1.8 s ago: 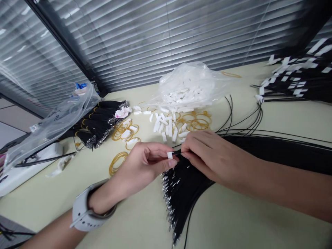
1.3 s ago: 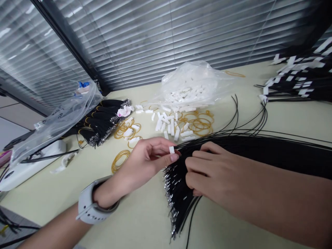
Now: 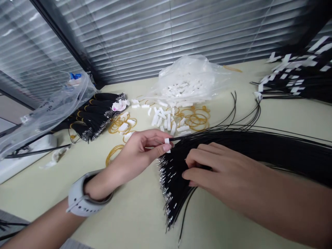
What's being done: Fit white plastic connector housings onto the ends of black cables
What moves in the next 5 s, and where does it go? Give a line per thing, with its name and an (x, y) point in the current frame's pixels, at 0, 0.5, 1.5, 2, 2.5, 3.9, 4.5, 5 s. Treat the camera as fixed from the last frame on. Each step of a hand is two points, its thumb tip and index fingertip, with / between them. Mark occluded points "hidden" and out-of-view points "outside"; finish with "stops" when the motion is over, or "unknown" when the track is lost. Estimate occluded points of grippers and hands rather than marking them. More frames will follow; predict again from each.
white plastic connector housing: (168, 145) (167, 143) (166, 145) (167, 144) (167, 145) (170, 149) (169, 143) (169, 121)
small bunch of black cables: (207, 130) (204, 131) (205, 129) (209, 127) (209, 128) (209, 128) (234, 125) (301, 127)
black cable with metal terminal: hidden hidden (185, 152) (185, 150) (185, 152) (180, 158) hidden hidden
left hand: (174, 147)/(175, 140) (174, 146)/(174, 140) (173, 146)/(173, 139) (172, 146)/(173, 140) (173, 146)/(174, 141) (178, 152)/(176, 148) (177, 144)/(174, 141) (171, 118)/(172, 111)
right hand: (202, 178)/(194, 181) (194, 160)/(187, 166) (197, 150)/(195, 157) (200, 149)/(196, 156) (198, 150)/(197, 158) (187, 154)/(185, 161) (194, 150)/(182, 140) (193, 138)/(183, 117)

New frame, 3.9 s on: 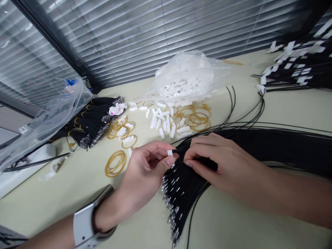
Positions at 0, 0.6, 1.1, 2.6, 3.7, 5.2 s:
white plastic connector housing: (170, 154) (168, 148) (166, 126) hidden hidden hidden
white plastic connector housing: hidden hidden hidden hidden (165, 141) (156, 144)
small bunch of black cables: (210, 129) (238, 125) (319, 126) outside hidden hidden
left hand: (179, 157)/(176, 153) (177, 149)/(174, 145) (168, 124)/(169, 115) (188, 133)/(190, 126) (172, 149)/(172, 136) (162, 149)/(163, 141)
right hand: (189, 158)/(187, 166) (195, 154)/(183, 144) (193, 142)/(181, 119) outside (194, 170)/(189, 180) (188, 146)/(191, 153)

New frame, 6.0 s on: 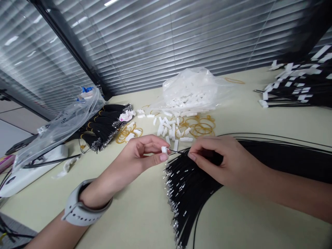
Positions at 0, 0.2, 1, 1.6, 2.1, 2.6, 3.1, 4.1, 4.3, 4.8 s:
white plastic connector housing: (164, 150) (164, 150) (166, 157) (170, 159) (170, 160) (171, 160) (172, 161) (173, 162) (173, 161) (174, 164)
small bunch of black cables: (184, 152) (184, 152) (183, 157) (183, 158) (183, 160) (182, 161) (183, 162) (182, 163) stops
left hand: (170, 156)/(170, 149) (171, 156)/(170, 151) (174, 163)/(172, 158) (176, 167)/(175, 160) (177, 168)/(177, 160) (178, 168)/(177, 161) (179, 168)/(178, 160) (181, 170)/(179, 160) (180, 169)/(180, 160) (181, 172)/(181, 163)
right hand: (194, 155)/(196, 162) (195, 154)/(197, 161) (194, 158)/(196, 164) (193, 157)/(194, 162) (193, 161)/(195, 165) (189, 162)/(192, 168) (192, 163)/(195, 171) (187, 166)/(191, 170) (187, 164)/(189, 167) (185, 163)/(189, 169)

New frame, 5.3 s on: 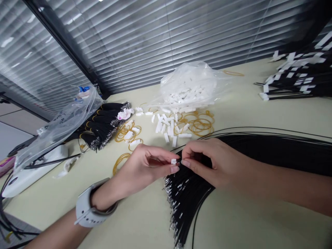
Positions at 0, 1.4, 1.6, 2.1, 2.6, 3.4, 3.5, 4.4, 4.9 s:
white plastic connector housing: (174, 162) (173, 168) (174, 171) (175, 167) (173, 163) (174, 165) (175, 165) (176, 170) (178, 177)
small bunch of black cables: (180, 163) (180, 167) (180, 173) (181, 169) (184, 164) (183, 162) (183, 162) (182, 165) (183, 173)
left hand: (180, 170)/(182, 163) (181, 176)/(184, 161) (183, 179)/(185, 157) (180, 176)/(181, 157) (179, 170)/(177, 158) (181, 172)/(179, 159) (181, 173)/(179, 160) (182, 178)/(184, 167) (186, 186)/(187, 174)
right hand: (184, 161)/(188, 166) (189, 164)/(183, 164) (192, 172)/(183, 174) (187, 172)/(185, 173) (196, 164)/(189, 167) (194, 167)/(190, 168) (194, 168)/(191, 169) (194, 175)/(191, 173) (196, 185)/(193, 183)

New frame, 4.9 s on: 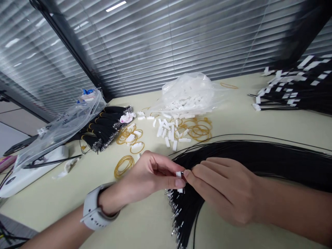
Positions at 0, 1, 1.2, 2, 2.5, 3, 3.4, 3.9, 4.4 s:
white plastic connector housing: (179, 178) (171, 158) (174, 160) (176, 166) (174, 167) (174, 168) stops
small bunch of black cables: (184, 174) (180, 154) (182, 156) (184, 162) (183, 164) (182, 165) (181, 166) (184, 168) (184, 169)
left hand: (186, 186)/(187, 175) (177, 162)/(178, 152) (179, 165)/(181, 155) (181, 168)/(184, 161) (180, 169)/(181, 160) (181, 172)/(181, 163) (180, 170)/(182, 159) (181, 172)/(183, 163) (181, 174)/(184, 165)
right hand: (196, 184)/(192, 183) (194, 171)/(180, 165) (195, 163)/(185, 157) (195, 170)/(189, 168) (194, 172)/(189, 173) (193, 174)/(186, 178) (194, 170)/(187, 174) (195, 169)/(194, 177) (195, 172)/(193, 180)

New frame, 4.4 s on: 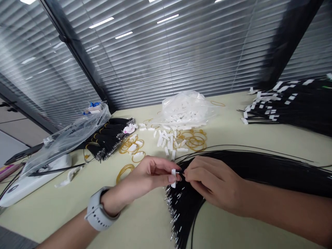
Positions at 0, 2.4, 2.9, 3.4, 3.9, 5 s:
white plastic connector housing: (173, 176) (170, 166) (167, 161) stops
small bunch of black cables: (182, 174) (196, 153) (204, 149) (208, 146) stops
left hand: (180, 179)/(182, 171) (176, 168)/(177, 160) (173, 163)/(173, 156) (172, 160)/(172, 154) stops

